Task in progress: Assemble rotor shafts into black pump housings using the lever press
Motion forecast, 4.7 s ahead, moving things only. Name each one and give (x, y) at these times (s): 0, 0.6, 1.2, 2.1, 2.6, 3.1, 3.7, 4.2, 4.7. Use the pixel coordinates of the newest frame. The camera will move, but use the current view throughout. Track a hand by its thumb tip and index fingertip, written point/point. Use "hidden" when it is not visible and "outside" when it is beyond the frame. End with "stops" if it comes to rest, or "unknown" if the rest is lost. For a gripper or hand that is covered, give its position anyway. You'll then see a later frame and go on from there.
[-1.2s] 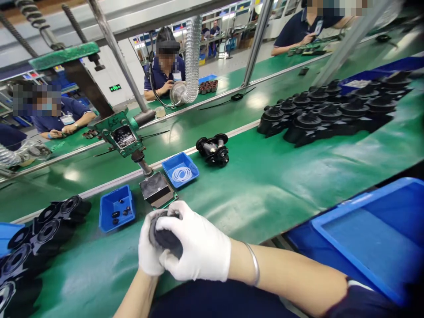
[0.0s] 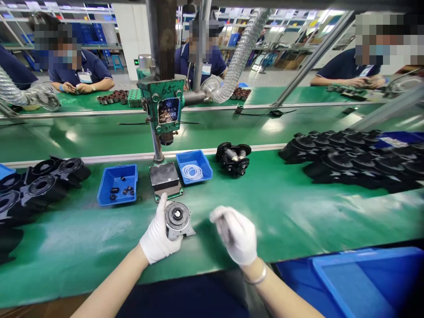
black pump housing: (178, 224) (180, 225) (188, 218) (180, 219) stops
rotor shaft with black impeller: (177, 215) (181, 211) (188, 207) (180, 211) stops
right hand: (211, 214)/(200, 214) (175, 240)/(168, 218) (188, 227)/(179, 217) (182, 229)/(171, 218) (200, 210)/(191, 202) (209, 202)/(198, 195) (194, 170)/(195, 169) (190, 167)/(194, 166) (191, 172)/(193, 169)

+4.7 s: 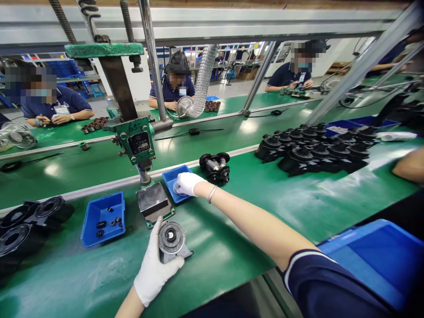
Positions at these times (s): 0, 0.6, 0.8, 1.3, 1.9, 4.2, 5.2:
white O-ring: hidden (177, 184) (169, 222) (171, 237) stops
black pump cover with spouts: hidden hidden hidden hidden hidden (213, 238) (206, 228)
left hand: (179, 255)/(160, 220) (178, 258)/(158, 220) (165, 249)/(156, 222) (158, 254)/(163, 250) (182, 253)/(158, 215) (150, 174)/(146, 167) (159, 206)/(158, 183)
right hand: (178, 188)/(180, 184) (181, 182)/(179, 181) (178, 214)/(175, 215) (181, 267)/(181, 244) (198, 223)/(183, 222) (212, 245)/(209, 231) (202, 232)/(197, 214)

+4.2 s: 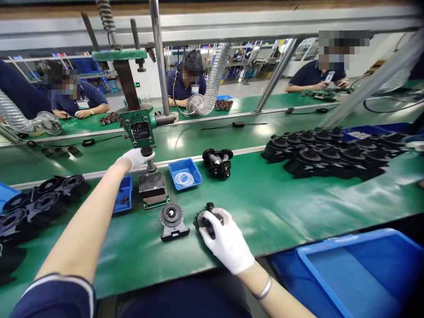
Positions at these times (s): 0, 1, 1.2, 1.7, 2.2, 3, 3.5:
black pump cover with spouts: (207, 221) (202, 213) (201, 214) (175, 210) (170, 212) stops
left hand: (157, 160)/(154, 155) (163, 190)/(163, 171) (168, 207)/(160, 174) (178, 243)/(168, 201) (177, 240)/(169, 200) (178, 238)/(161, 196) (177, 236)/(163, 198)
right hand: (206, 227)/(205, 214) (199, 216)/(196, 200) (198, 217)/(195, 201) (172, 207)/(172, 198) (166, 211)/(167, 200) stops

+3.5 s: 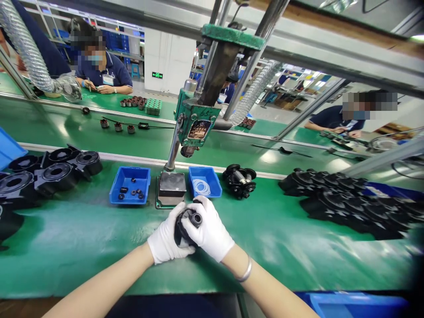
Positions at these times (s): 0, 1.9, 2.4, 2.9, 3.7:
black pump housing: (183, 231) (176, 179) (178, 179) (175, 237) (173, 232)
black pump cover with spouts: (191, 222) (179, 168) (180, 166) (184, 225) (177, 222)
left hand: (192, 249)/(184, 203) (183, 184)/(185, 160) (185, 183)/(185, 157) (169, 244)/(180, 214) (169, 250)/(170, 206)

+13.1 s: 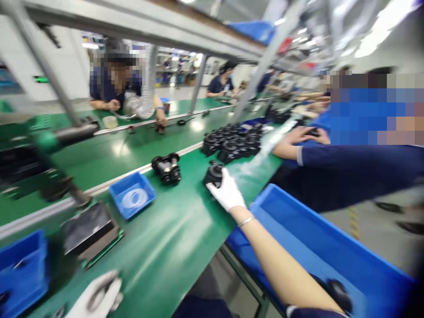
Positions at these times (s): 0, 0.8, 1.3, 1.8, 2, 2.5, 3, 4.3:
rotor shaft with black impeller: hidden hidden hidden (166, 159) (178, 156) (159, 231) (141, 259) (135, 274)

